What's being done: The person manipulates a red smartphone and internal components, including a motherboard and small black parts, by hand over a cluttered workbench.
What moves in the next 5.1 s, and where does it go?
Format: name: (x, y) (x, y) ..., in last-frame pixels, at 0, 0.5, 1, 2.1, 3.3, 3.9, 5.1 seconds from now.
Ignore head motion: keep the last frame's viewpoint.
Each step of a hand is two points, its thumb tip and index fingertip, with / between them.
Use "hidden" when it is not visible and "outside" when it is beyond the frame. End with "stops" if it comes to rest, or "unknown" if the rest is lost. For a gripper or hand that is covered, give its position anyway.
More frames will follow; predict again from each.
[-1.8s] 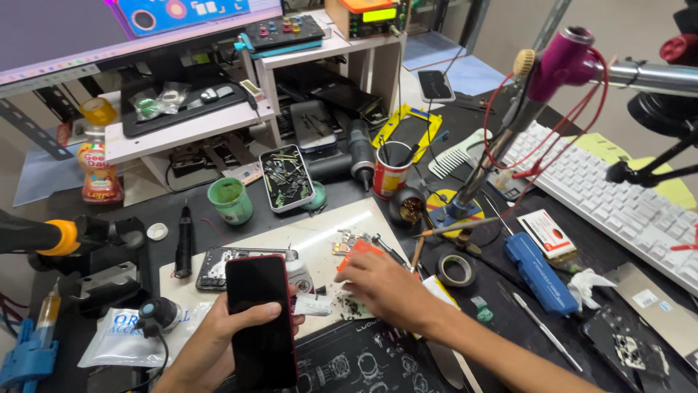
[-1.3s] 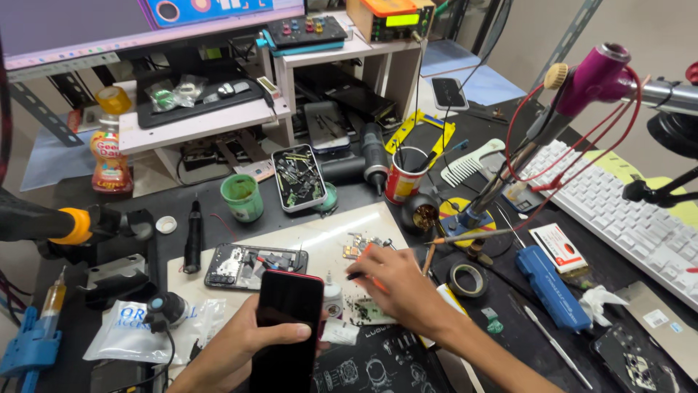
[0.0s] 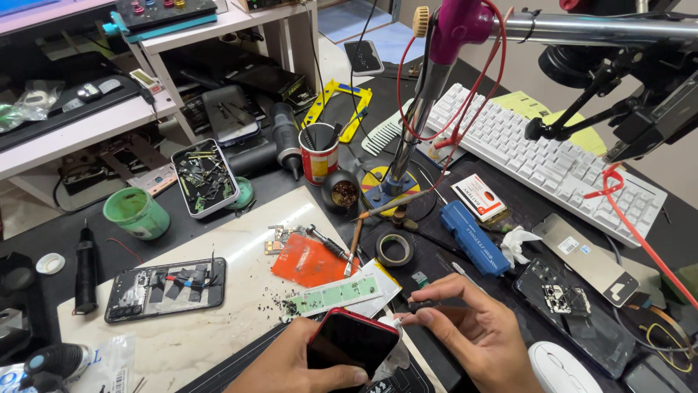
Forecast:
red smartphone with black screen: (350, 345) (347, 346) (349, 350) (348, 347) (238, 326) (196, 297) (334, 351)
white and purple glue tube: (395, 349) (394, 347) (395, 352) hidden (306, 305) (264, 278) (251, 269)
small black glue cap: (421, 305) (417, 305) (414, 308) (399, 324) (300, 252) (272, 233) (228, 249)
left hand: (359, 379)/(367, 341) (357, 380)/(361, 342) (361, 376)/(372, 340) (348, 380)/(354, 345) (260, 325)/(281, 300) (219, 291)/(237, 267) (354, 363)/(363, 338)
right hand: (427, 317)/(418, 300) (422, 316)/(415, 303) (422, 314)/(417, 300) (406, 335)/(398, 320) (293, 260)/(288, 262) (262, 242)/(272, 242) (401, 338)/(389, 303)

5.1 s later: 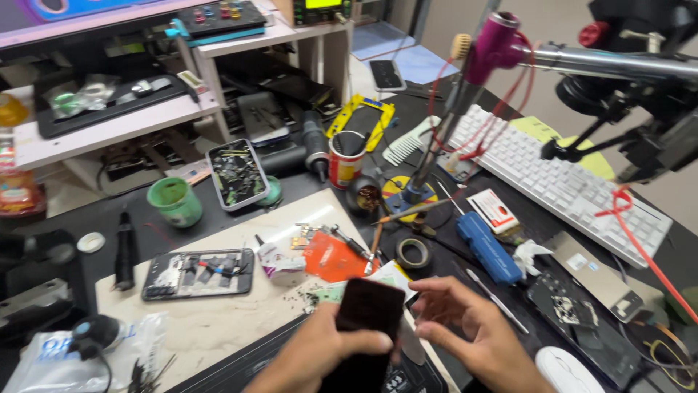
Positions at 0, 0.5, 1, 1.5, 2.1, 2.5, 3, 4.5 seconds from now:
red smartphone with black screen: (365, 333) (443, 345) (426, 343) (423, 344) (437, 355) (435, 353) (425, 346) (425, 344)
left hand: (384, 344)/(391, 326) (457, 370)/(460, 346) (440, 357)/(447, 338) (438, 359)/(444, 334) (450, 375)/(457, 347) (448, 372)/(454, 342) (440, 362)/(447, 338) (439, 365)/(444, 336)
right hand: (426, 328)/(416, 297) (471, 333)/(467, 331) (484, 326)/(470, 311) (493, 326)/(500, 323) (488, 347)/(472, 326) (487, 343)/(477, 318) (486, 337)/(479, 312) (475, 326)/(475, 319)

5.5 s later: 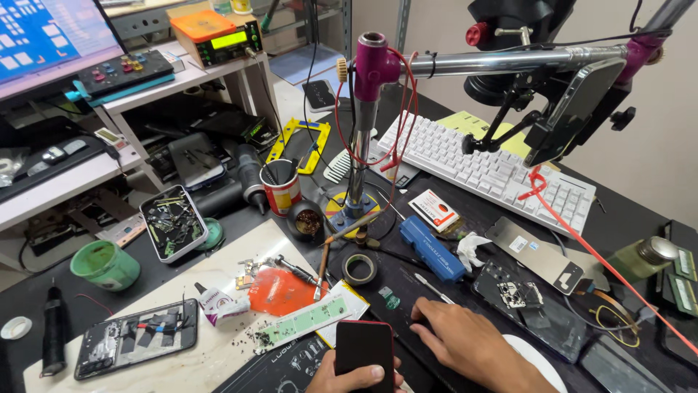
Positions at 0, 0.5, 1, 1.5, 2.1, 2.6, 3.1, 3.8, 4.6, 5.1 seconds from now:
left hand: (374, 370)/(385, 339) (375, 372)/(384, 337) (379, 372)/(387, 343) (383, 373)/(393, 346) (387, 362)/(397, 347) (370, 349)/(377, 329) (373, 360)/(381, 339) (375, 364)/(380, 333) (371, 369)/(381, 346) (372, 366)/(381, 347)
right hand: (412, 328)/(413, 313) (419, 332)/(418, 311) (415, 339)/(415, 316) (425, 329)/(427, 316) (426, 324)/(428, 316) (428, 330)/(426, 318) (403, 345)/(396, 309) (413, 326)/(404, 305) (418, 308)/(422, 311) (420, 313)/(439, 326)

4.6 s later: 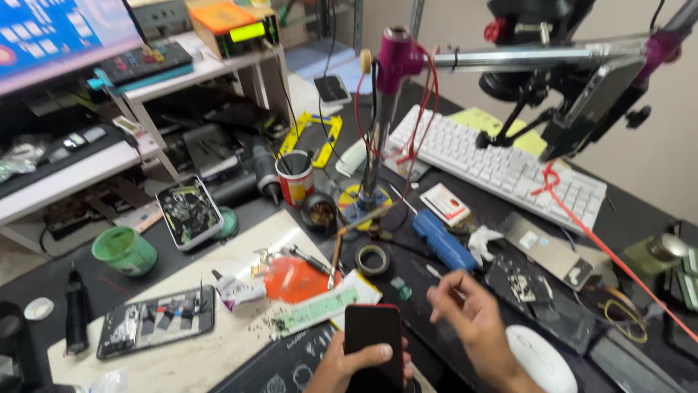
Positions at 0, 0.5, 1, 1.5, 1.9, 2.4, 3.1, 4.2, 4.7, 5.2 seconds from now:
red smartphone with black screen: (373, 347) (371, 341) (370, 343) (368, 343) (322, 318) (285, 294) (346, 328) (338, 328) (377, 346) (389, 352)
left hand: (386, 351)/(395, 330) (386, 349)/(394, 332) (383, 345)/(390, 327) (379, 344)/(386, 320) (327, 293)/(338, 279) (285, 266)/(299, 256) (356, 308)/(366, 294) (349, 316)/(358, 299) (391, 360)/(400, 345) (406, 367)/(410, 348)
right hand: (432, 294)/(436, 298) (435, 299)/(453, 312) (441, 297)/(468, 317) (425, 292)/(450, 308) (401, 268)/(431, 283) (332, 326)/(360, 324) (503, 255)/(525, 273) (418, 300)/(406, 278) (433, 300)/(416, 284) (407, 331)/(401, 328)

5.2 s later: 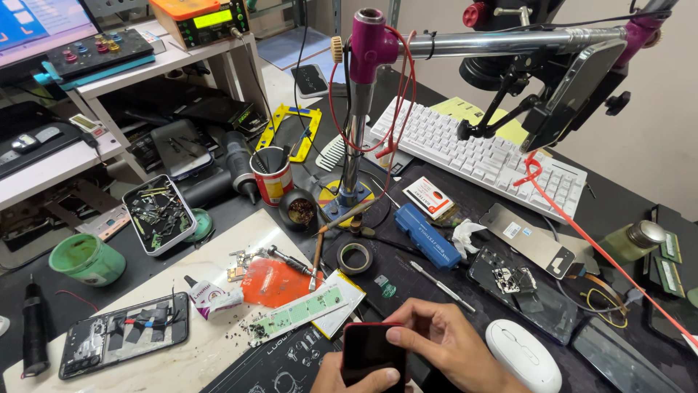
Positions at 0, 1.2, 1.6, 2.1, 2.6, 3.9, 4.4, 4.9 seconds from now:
red smartphone with black screen: (374, 358) (294, 317) (264, 298) (240, 292) (246, 293) (289, 320) (282, 318) (272, 316)
left hand: (392, 373)/(396, 351) (302, 286)/(295, 262) (268, 270)/(266, 254) (241, 265)/(236, 249) (248, 267)/(244, 251) (301, 287)/(296, 269) (293, 283)/(289, 270) (281, 283)/(276, 264)
right hand: (392, 337)/(386, 334) (424, 285)/(418, 265) (419, 262)/(414, 237) (384, 279)/(373, 244) (410, 280)/(403, 237) (398, 317)/(393, 297) (389, 319)/(387, 293) (383, 324)/(384, 303)

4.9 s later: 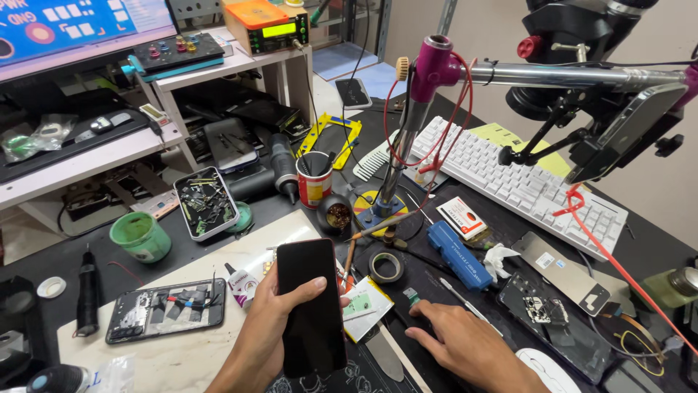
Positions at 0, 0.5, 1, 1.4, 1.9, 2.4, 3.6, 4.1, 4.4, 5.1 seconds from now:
red smartphone with black screen: (311, 308) (307, 304) (307, 301) (319, 309) (355, 306) (401, 323) (395, 322) (392, 316) (393, 320) (392, 314)
left hand: (324, 277)/(317, 260) (319, 277)/(316, 259) (320, 276)/(314, 259) (335, 280)/(329, 264) (371, 282)/(364, 263) (419, 302)/(411, 282) (415, 300)/(406, 279) (411, 297)/(404, 274) (415, 293)/(406, 276) (411, 292)/(400, 273)
right hand: (410, 333)/(412, 313) (400, 353)/(386, 331) (395, 380)/(380, 358) (418, 387)/(408, 372) (495, 335)/(479, 304) (464, 365)/(461, 332) (478, 350)/(468, 308) (453, 350)/(451, 320) (445, 355)/(446, 329) (457, 344)/(456, 321)

